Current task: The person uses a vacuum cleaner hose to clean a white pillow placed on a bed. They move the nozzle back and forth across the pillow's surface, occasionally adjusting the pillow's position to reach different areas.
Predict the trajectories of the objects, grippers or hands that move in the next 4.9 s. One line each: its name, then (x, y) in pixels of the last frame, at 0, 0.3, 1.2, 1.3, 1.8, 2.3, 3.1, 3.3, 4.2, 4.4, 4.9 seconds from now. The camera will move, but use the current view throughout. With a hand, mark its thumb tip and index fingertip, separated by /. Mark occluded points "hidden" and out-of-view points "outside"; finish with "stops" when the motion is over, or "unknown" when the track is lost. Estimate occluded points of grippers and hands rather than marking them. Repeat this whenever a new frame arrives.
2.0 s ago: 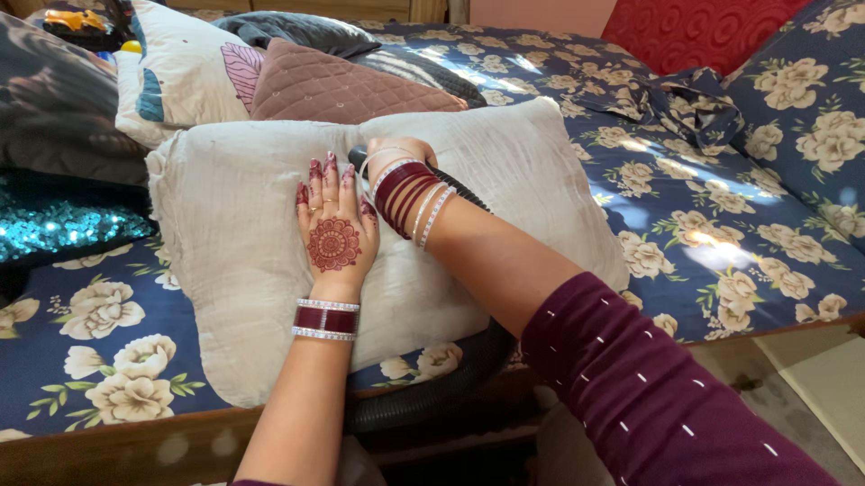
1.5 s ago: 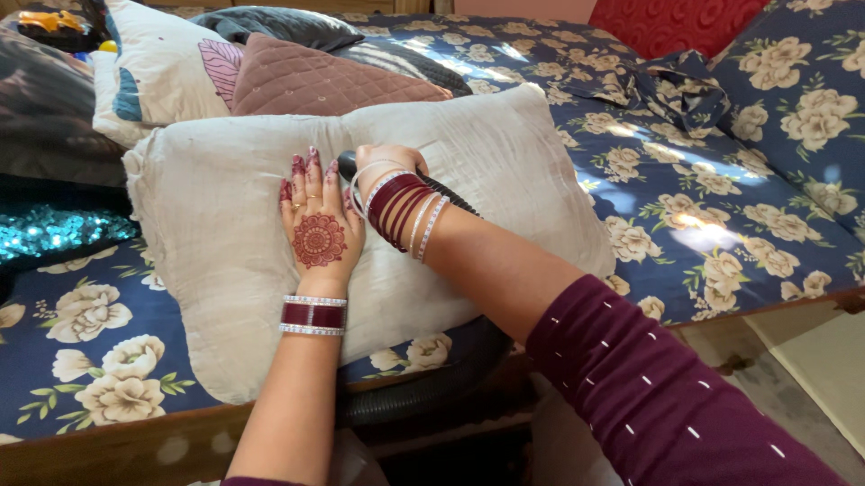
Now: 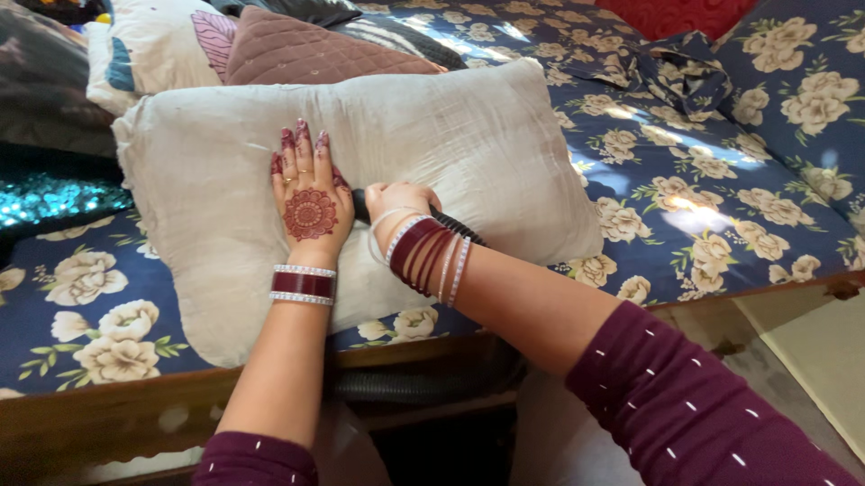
black ribbed vacuum hose with nozzle: (473, 378) (475, 385) (488, 414) (489, 416) (499, 435) (510, 461) (411, 329) (365, 317) (283, 290) (285, 283) (282, 299)
left hand: (335, 178)/(321, 133) (338, 186)/(313, 138) (336, 212)/(303, 169) (337, 217)/(305, 174) (343, 243)/(310, 199) (346, 260)/(312, 218) (349, 169)/(334, 177) (312, 158)/(305, 170) (283, 123)/(275, 88) (282, 142)/(273, 88) (276, 150)/(274, 105)
right hand: (398, 246)/(388, 185) (397, 244)/(389, 196) (413, 280)/(399, 220) (417, 284)/(402, 226) (417, 290)/(411, 254) (426, 326)/(415, 284) (382, 175)/(358, 156) (394, 162)/(394, 124) (398, 191)/(399, 145) stops

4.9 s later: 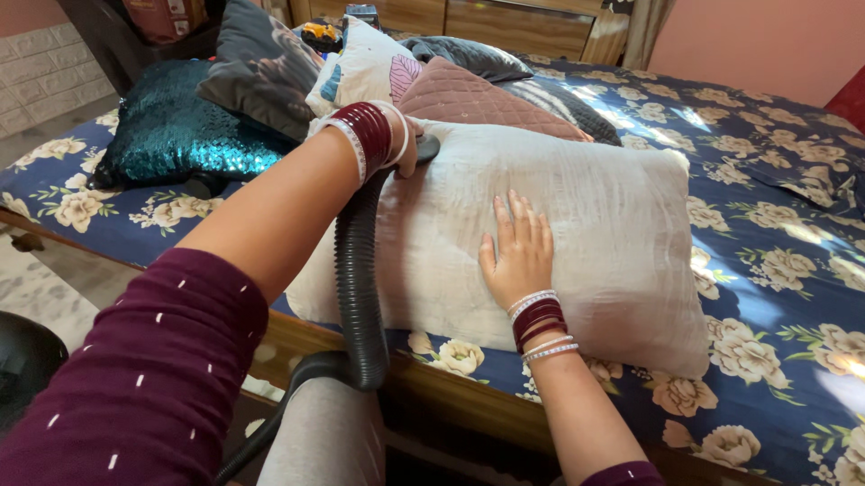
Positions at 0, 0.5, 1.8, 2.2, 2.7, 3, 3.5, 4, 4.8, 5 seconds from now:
black ribbed vacuum hose with nozzle: (358, 297) (333, 302) (287, 340) (278, 354) (264, 372) (256, 380) (251, 397) (233, 423) (215, 473) (210, 480)
left hand: (396, 176)/(412, 141) (390, 191)/(410, 150) (371, 222)/(395, 184) (374, 236)/(396, 194) (367, 256)/(399, 210) (364, 264)/(395, 216) (366, 272)/(395, 219) (363, 295)/(394, 235) (356, 338)/(389, 269) (348, 348)/(386, 278)
right hand: (487, 239)/(500, 198) (489, 239)/(499, 199) (492, 241)/(501, 200) (492, 241)/(500, 201) (493, 241)/(500, 202) (493, 241)/(501, 203) (452, 249)/(451, 208) stops

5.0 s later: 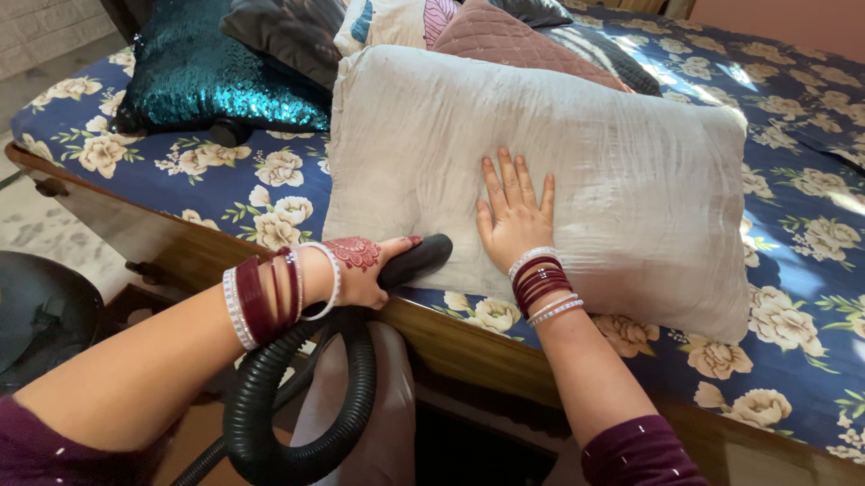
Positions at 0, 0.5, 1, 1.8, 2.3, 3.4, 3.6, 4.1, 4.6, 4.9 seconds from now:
black ribbed vacuum hose with nozzle: (249, 418) (229, 415) (311, 341) (350, 251) (336, 261) (307, 309) (299, 317) (281, 341) (273, 359) (267, 370)
left hand: (381, 302)/(419, 235) (337, 279)/(353, 199) (382, 192)/(374, 126) (397, 129)/(408, 69) (391, 142)/(396, 84) (381, 186)/(385, 121) (377, 194)/(381, 130) (367, 213)/(376, 148) (361, 224)/(371, 160) (361, 233)/(374, 166)
right hand: (482, 205)/(487, 160) (485, 205)/(489, 161) (483, 197)/(491, 142) (459, 165)/(461, 123) (461, 165)/(462, 123) (467, 165)/(462, 127) (464, 163)/(462, 128) (471, 161)/(463, 131) (468, 159)/(462, 130) (458, 161)/(461, 129)

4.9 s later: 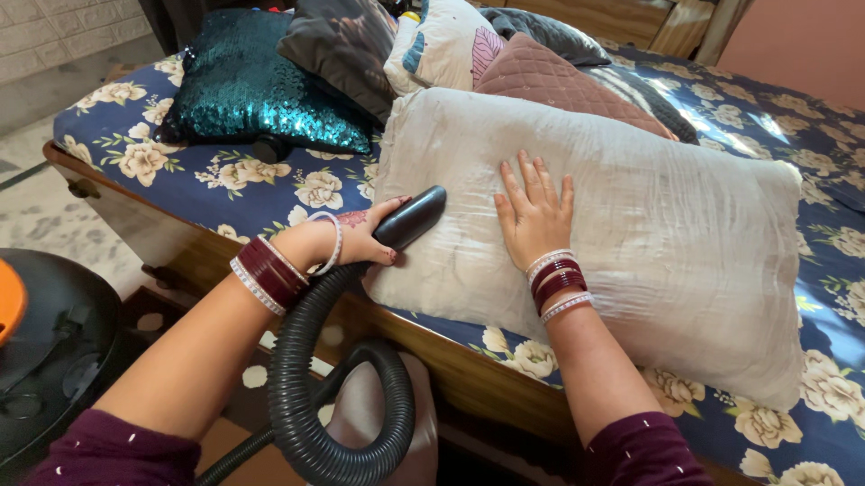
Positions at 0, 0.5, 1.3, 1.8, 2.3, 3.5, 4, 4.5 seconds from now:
black ribbed vacuum hose with nozzle: (289, 398) (276, 422) (257, 454) (304, 459) (366, 416) (400, 275) (335, 283) (318, 316)
left hand: (395, 262)/(412, 194) (385, 281)/(403, 212) (377, 316)/(404, 240) (407, 319)/(405, 239) (434, 254)/(425, 177) (442, 148)/(445, 97) (413, 173)/(410, 120) (410, 207)/(404, 146)

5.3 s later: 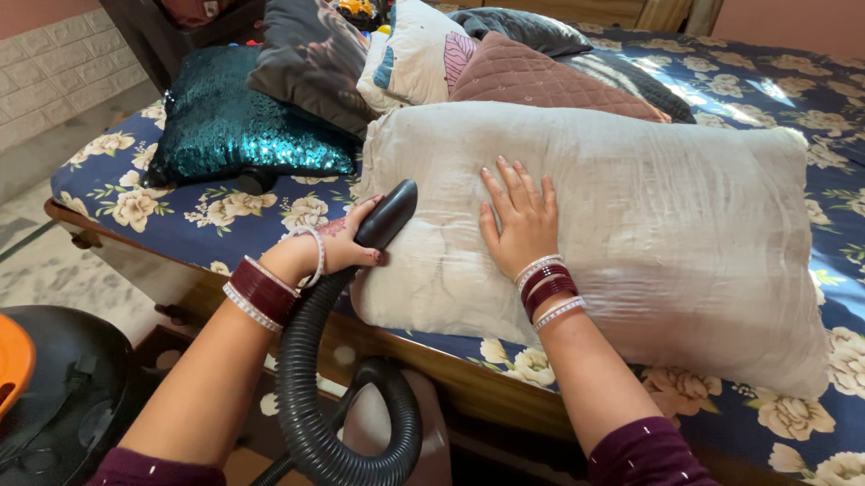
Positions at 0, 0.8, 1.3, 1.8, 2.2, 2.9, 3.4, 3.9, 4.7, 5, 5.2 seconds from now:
black ribbed vacuum hose with nozzle: (297, 392) (274, 420) (257, 443) (252, 463) (256, 478) (375, 447) (532, 444) (516, 430) (590, 457) (620, 463) (639, 463)
left hand: (380, 261)/(381, 193) (367, 299)/(375, 227) (352, 332)/(365, 264) (355, 362)/(374, 279) (354, 376)/(373, 294) (410, 326)/(393, 268) (394, 259)/(405, 242) (394, 256)/(374, 221) stops
right hand: (485, 208)/(485, 172) (483, 209)/(483, 173) (483, 208)/(483, 173) (484, 209)/(485, 171) (484, 209)/(485, 172) (415, 317)/(438, 292) (443, 324)/(450, 265) (435, 316)/(431, 253) (537, 318)/(545, 254) (582, 318)/(596, 254) (620, 316)/(638, 256)

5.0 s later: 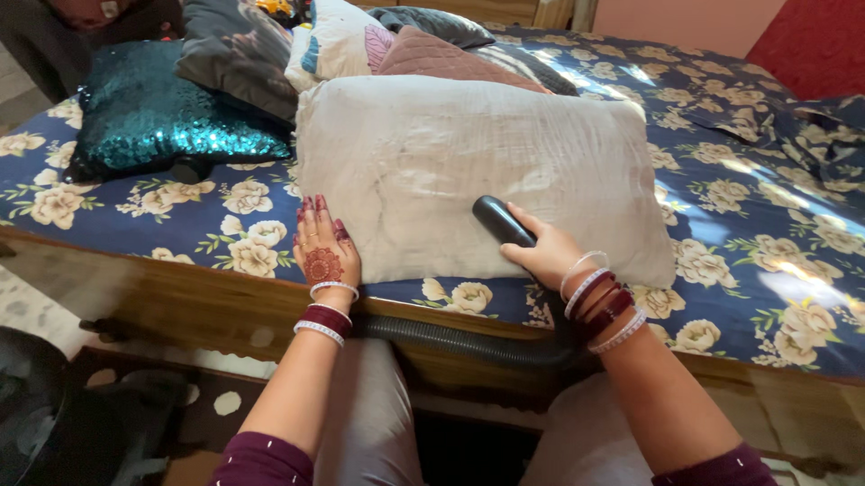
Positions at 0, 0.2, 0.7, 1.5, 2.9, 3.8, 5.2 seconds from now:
black ribbed vacuum hose with nozzle: (541, 355) (554, 354) (582, 357) (609, 359) (524, 339) (549, 345) (590, 329)
left hand: (340, 224)/(319, 194) (341, 225)/(319, 195) (340, 228)/(318, 196) (335, 224)/(316, 194) (411, 201)/(399, 161) stops
right hand: (503, 250)/(509, 202) (530, 245)/(540, 201) (589, 239)/(598, 205) (665, 239)/(656, 227) (460, 196)/(446, 158) (522, 204)/(517, 162) (610, 204)/(619, 181)

